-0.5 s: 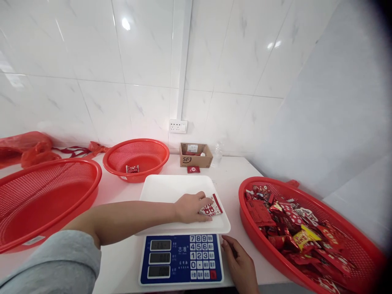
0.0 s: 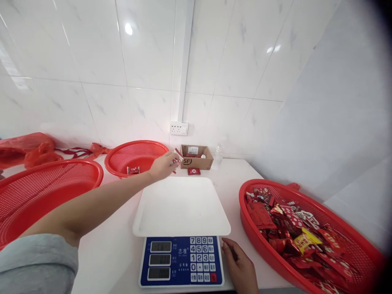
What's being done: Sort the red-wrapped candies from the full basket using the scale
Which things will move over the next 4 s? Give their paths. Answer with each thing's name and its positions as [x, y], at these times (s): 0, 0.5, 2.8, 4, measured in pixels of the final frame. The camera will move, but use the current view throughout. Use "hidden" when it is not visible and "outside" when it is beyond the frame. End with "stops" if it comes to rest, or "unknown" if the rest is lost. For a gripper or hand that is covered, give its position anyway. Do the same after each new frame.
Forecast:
white and red candy packet: [177, 159] [145, 167] stops

